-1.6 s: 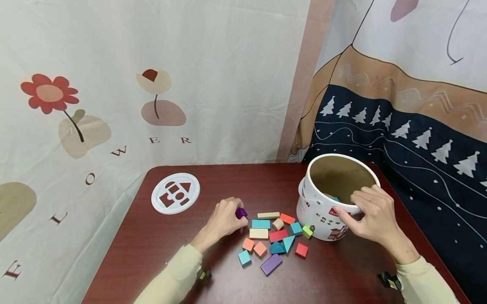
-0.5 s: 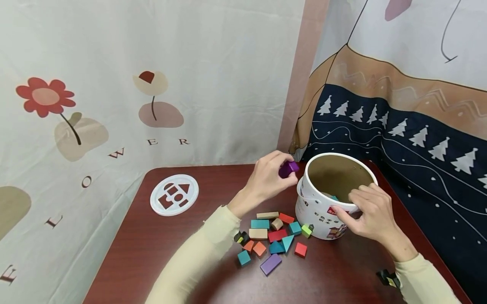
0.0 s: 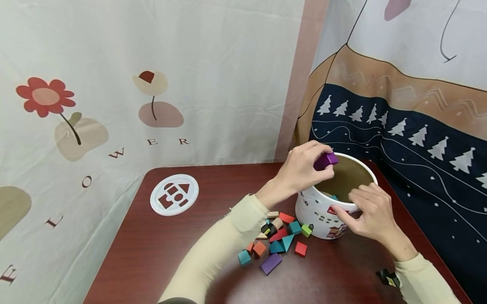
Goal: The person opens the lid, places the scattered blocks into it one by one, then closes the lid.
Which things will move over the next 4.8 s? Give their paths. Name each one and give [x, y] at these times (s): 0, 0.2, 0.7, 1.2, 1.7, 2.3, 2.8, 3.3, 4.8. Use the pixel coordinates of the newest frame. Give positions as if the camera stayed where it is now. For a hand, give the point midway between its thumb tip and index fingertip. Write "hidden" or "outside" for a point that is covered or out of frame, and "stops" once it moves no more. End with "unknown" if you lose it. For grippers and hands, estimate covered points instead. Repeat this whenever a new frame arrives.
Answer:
dark purple block: [326, 160] [336, 163] [340, 166] hidden hidden hidden hidden hidden hidden
long thin natural wood block: [272, 215] [272, 215] [272, 215] [272, 215] [272, 215] [272, 215] [272, 215] [267, 214] [264, 185]
left hand: [325, 161] [335, 163] [337, 165] [336, 165] [329, 166] [284, 181] [267, 203] [265, 214] [261, 187]

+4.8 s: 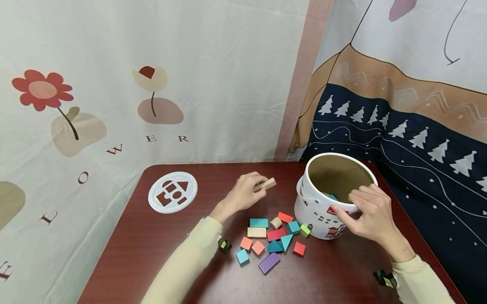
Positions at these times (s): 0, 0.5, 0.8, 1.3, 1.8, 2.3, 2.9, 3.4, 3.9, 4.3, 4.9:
long thin natural wood block: [265, 185] [284, 165] [301, 160] [326, 160] [335, 167] hidden hidden hidden hidden hidden hidden
left hand: [261, 187] [278, 166] [296, 160] [321, 161] [330, 167] [335, 166] [308, 164] [280, 183] [277, 213] [274, 223] [272, 223]

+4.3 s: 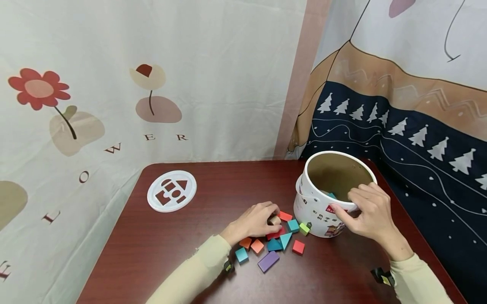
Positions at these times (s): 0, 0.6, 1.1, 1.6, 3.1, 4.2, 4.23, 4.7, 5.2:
small natural wood cube: [275, 220] [273, 220] [271, 217] [270, 193] [332, 167] hidden hidden hidden hidden
left hand: [273, 222] [271, 222] [269, 217] [267, 194] [333, 166] [323, 162] [321, 162] [282, 170] [280, 196]

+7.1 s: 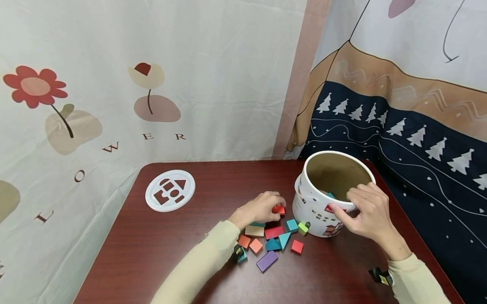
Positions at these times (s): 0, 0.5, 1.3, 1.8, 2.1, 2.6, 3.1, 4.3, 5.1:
orange-red rectangular block: [279, 210] [274, 187] [294, 159] [322, 160] [334, 167] [338, 170] [334, 195] hidden hidden
left hand: [276, 212] [273, 188] [294, 159] [323, 160] [334, 166] [338, 171] [341, 169] [286, 176] [289, 219]

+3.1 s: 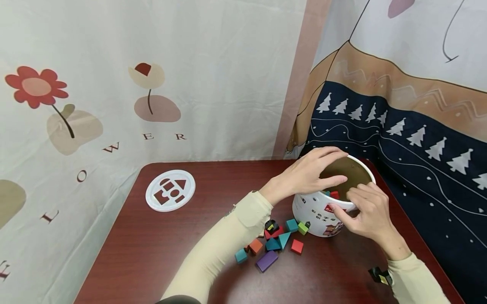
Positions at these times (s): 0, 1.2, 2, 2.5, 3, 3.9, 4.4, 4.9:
teal cube: [291, 225] [291, 225] [291, 225] [292, 225] [291, 224] [282, 208] [281, 191] [287, 172]
left hand: [341, 169] [286, 176] [289, 218] [290, 228] [288, 228] [280, 209] [279, 192] [285, 174]

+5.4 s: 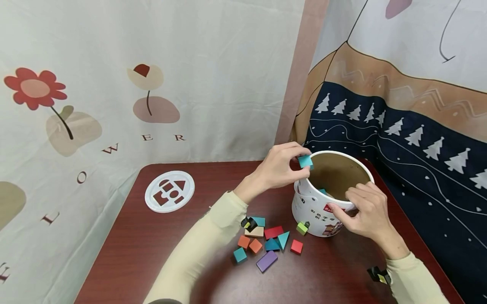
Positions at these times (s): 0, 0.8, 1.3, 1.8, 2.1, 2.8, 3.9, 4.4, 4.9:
teal cube: [305, 162] [333, 166] hidden hidden hidden hidden hidden hidden hidden
left hand: [303, 162] [331, 166] [340, 169] [340, 167] [337, 166] [292, 162] [259, 214] [254, 219] [249, 216]

